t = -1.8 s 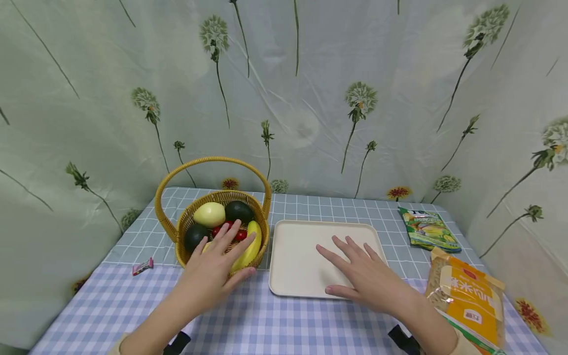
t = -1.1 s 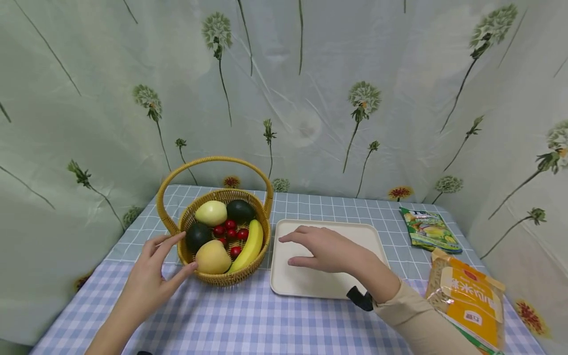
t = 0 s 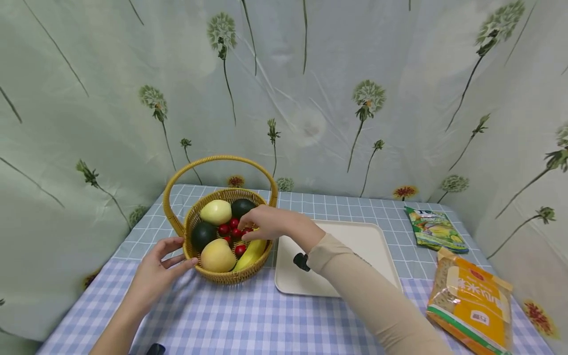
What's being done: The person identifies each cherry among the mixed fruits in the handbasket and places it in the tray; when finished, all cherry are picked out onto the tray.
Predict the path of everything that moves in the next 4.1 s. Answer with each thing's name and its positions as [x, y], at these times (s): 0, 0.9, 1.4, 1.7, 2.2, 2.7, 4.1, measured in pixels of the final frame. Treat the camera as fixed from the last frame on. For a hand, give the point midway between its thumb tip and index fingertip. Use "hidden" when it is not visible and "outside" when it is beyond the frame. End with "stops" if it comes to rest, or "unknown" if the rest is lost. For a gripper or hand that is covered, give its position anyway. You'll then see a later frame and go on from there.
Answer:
dark red cherry: [247, 233] [247, 233] [247, 233] [246, 236] [245, 239] hidden [271, 221]
left hand: [187, 251] [184, 232] stops
right hand: [237, 237] [235, 235] [243, 237] [243, 241] [241, 244] [241, 246] [261, 232]

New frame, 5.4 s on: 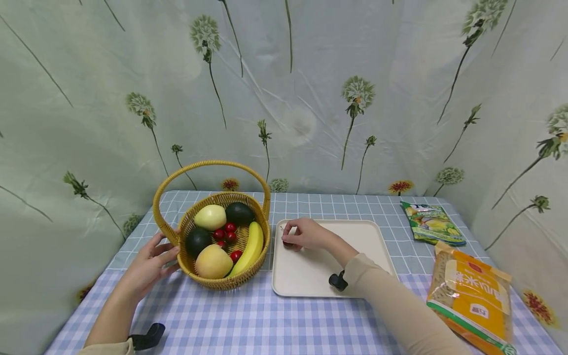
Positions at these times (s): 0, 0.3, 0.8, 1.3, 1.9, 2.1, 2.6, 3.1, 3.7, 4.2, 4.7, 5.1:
right hand: [281, 241] [279, 241] [282, 245] [281, 246] [280, 239] [282, 241] [281, 246] [273, 235] [237, 239] [226, 248] [226, 253] [226, 256]

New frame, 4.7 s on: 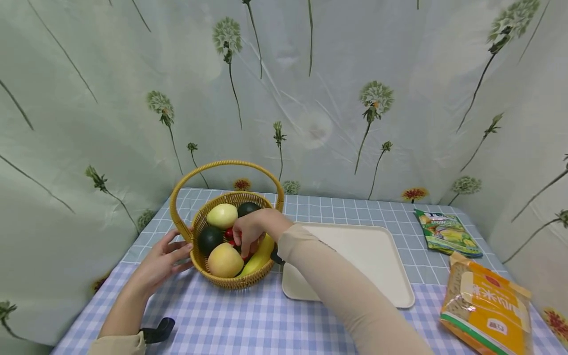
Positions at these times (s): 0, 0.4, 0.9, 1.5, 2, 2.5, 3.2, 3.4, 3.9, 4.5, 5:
red cherry: [246, 256] [245, 255] [243, 255] [243, 258] [247, 247] [244, 235] [281, 228] [293, 228] [313, 236] [312, 243] [310, 244]
right hand: [239, 253] [239, 255] [243, 258] [242, 260] [241, 252] [242, 239] [276, 231] [290, 230] [309, 237] [308, 243] [305, 242]

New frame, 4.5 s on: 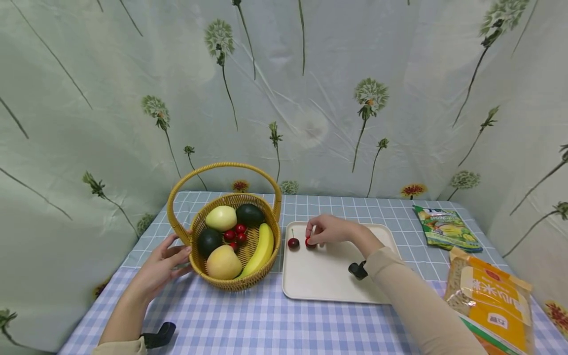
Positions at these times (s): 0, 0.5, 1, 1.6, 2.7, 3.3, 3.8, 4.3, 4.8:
right hand: [307, 243] [304, 242] [305, 244] [306, 246] [295, 230] [246, 231] [229, 232] [229, 235] [230, 239]

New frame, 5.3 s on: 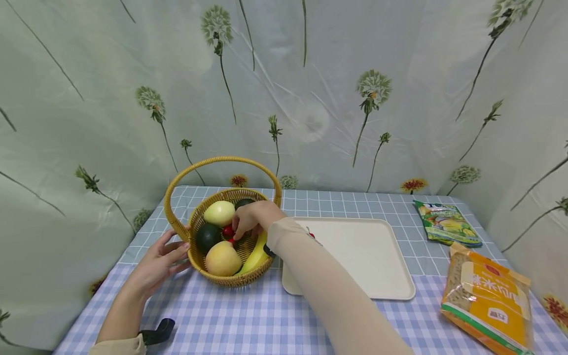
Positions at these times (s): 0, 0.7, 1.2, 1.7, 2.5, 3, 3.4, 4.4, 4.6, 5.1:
red cherry: hidden hidden hidden [245, 233] [294, 231] [320, 233] [331, 238] [329, 237] [326, 238] [324, 238]
right hand: [231, 237] [240, 243] [241, 241] [241, 238] [291, 235] [316, 235] [328, 241] [326, 238] stops

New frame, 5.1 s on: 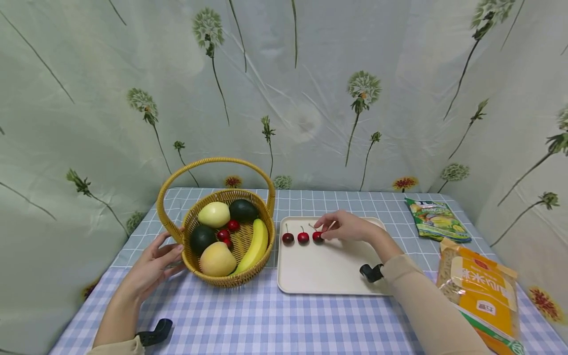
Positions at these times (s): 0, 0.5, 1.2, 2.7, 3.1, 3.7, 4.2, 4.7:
red cherry: [223, 235] [223, 235] [223, 235] hidden hidden [232, 248] [242, 238] [251, 238]
right hand: [317, 235] [296, 224] [248, 229] [218, 245] [222, 249] [232, 253] [238, 244] [248, 242]

